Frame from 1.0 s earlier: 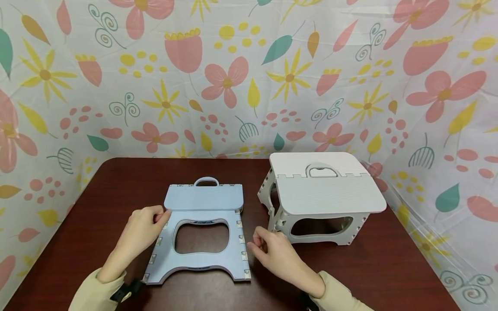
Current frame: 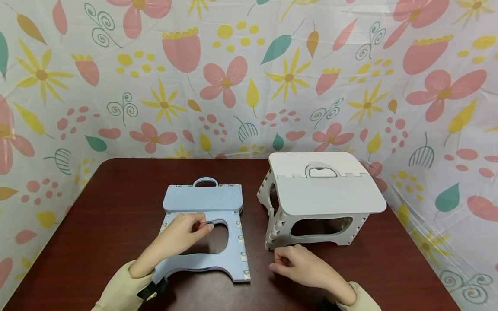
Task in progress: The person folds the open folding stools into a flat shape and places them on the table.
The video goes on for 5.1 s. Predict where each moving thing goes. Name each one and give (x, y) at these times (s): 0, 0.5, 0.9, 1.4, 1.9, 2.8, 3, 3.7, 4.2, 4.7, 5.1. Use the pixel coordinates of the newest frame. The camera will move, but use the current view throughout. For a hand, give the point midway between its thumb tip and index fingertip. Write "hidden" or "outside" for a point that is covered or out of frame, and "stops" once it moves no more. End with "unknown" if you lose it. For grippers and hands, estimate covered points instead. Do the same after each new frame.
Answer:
left hand: (214, 231) (226, 235) (239, 239) (248, 239) (253, 233) (271, 231) (275, 231) (286, 229) (290, 228) stops
right hand: (284, 268) (308, 268) (323, 266) (344, 265) (353, 251) (358, 230) (354, 228) (350, 231) (348, 231) (347, 226) (347, 230)

